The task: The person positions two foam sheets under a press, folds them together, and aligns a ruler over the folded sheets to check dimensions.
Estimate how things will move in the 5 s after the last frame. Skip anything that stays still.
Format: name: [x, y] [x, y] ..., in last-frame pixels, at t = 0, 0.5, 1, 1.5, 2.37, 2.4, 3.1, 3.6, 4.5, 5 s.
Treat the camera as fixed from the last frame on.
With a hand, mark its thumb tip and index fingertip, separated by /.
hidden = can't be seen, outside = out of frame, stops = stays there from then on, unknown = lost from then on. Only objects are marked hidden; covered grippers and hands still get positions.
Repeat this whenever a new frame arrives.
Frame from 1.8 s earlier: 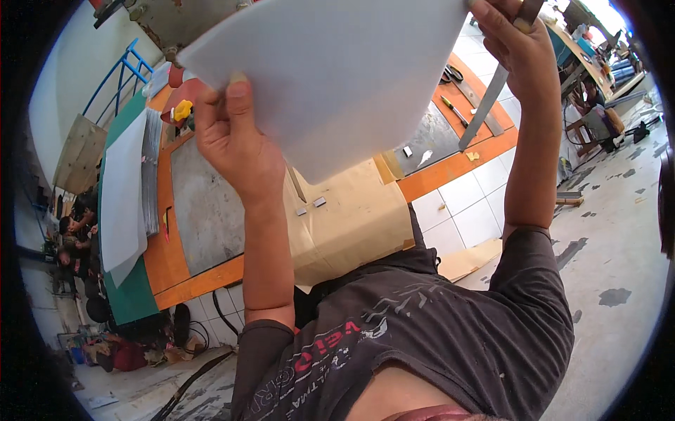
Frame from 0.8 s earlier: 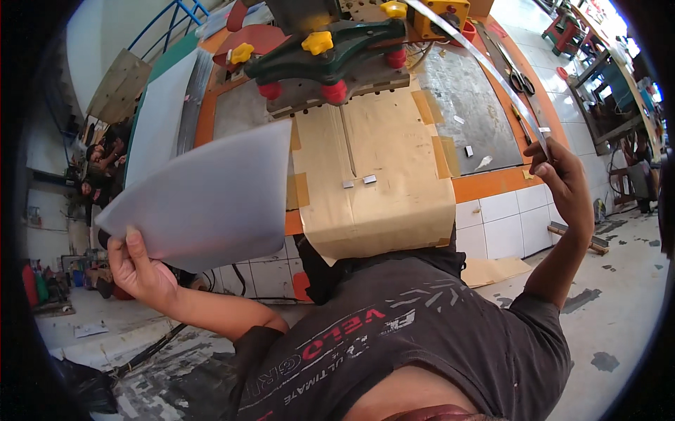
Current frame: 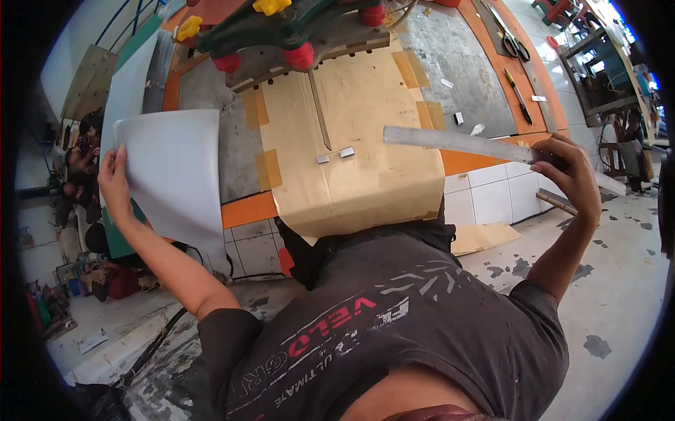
translucent white foam sheet: [174, 177] [197, 171] [202, 175] [209, 153] stops
long steel ruler: [490, 148] [610, 103] [554, 198] [462, 185] [328, 165] [328, 165] [334, 139] [335, 135] [318, 143] [319, 144]
left hand: [118, 145]/[120, 150] [162, 123]/[157, 122] [172, 129]/[167, 119] [361, 246]/[351, 193] [256, 193]/[258, 167] [255, 193]/[257, 166] [242, 171]/[245, 149] [239, 168]/[243, 145] [246, 171]/[253, 148] [249, 172]/[253, 149]
right hand: [535, 166]/[541, 147] [605, 139]/[606, 135] [645, 182]/[645, 170] [519, 159]/[502, 131] [472, 133]/[475, 122] [471, 134]/[474, 124] [462, 109]/[453, 102] [462, 104]/[461, 101] [448, 109]/[454, 105] [449, 110]/[455, 107]

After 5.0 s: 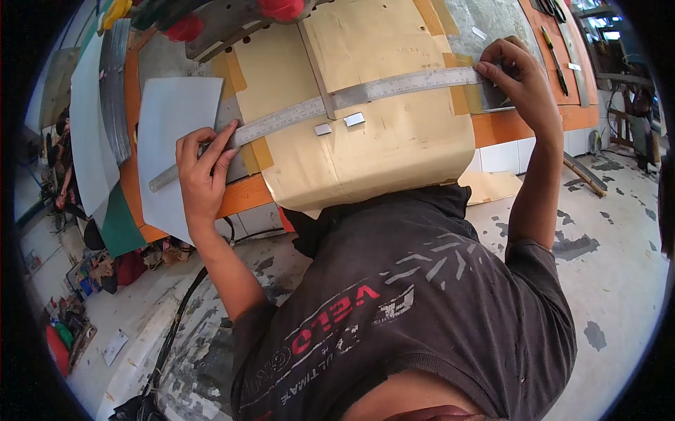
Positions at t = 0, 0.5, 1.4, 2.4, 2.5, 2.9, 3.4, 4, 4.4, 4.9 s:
left hand: [232, 147]/[233, 120] [248, 141]/[245, 116] [254, 136]/[251, 116] [252, 134]/[250, 114] [253, 136]/[251, 116] stops
right hand: [480, 64]/[486, 61] [481, 62]/[489, 61] [483, 61]/[487, 59] [493, 60]/[492, 60] stops

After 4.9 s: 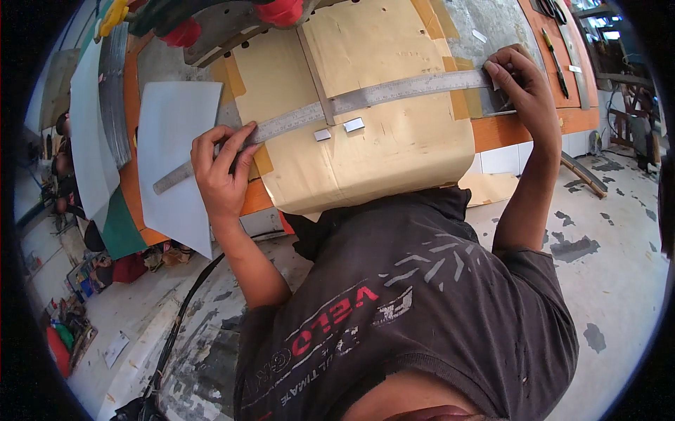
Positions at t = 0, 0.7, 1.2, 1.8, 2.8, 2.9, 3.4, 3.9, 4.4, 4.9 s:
left hand: [256, 143]/[248, 121] [257, 144]/[248, 123] [273, 139]/[296, 112] [283, 137]/[312, 119] [284, 133]/[312, 118] [283, 131]/[311, 115] [289, 134]/[313, 117] [291, 133]/[313, 117] [246, 147]/[227, 127] [245, 145]/[229, 131]

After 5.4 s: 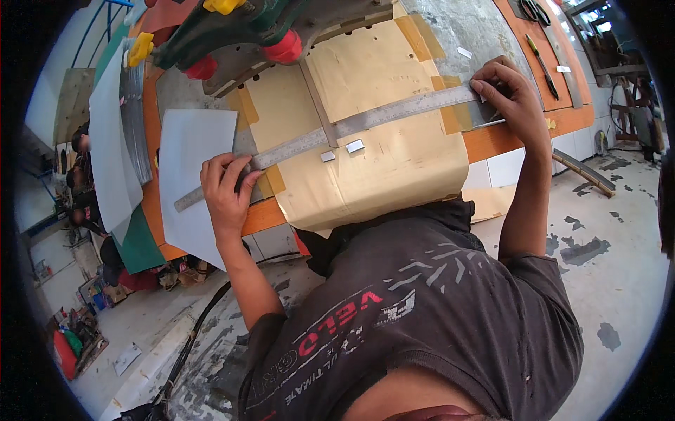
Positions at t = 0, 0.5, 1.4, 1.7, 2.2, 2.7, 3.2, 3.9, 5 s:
long steel ruler: [328, 133] [328, 133] [328, 132] [327, 132] [326, 132] [327, 134] [327, 129] [309, 115] [164, 192]
right hand: [477, 81]/[479, 81] [477, 83]/[479, 80] [477, 82]/[478, 79] [478, 81]/[479, 80] [477, 83]/[477, 79] [475, 86]/[478, 83] [475, 77]/[477, 76] [478, 76]/[481, 78] [488, 63]/[488, 60]

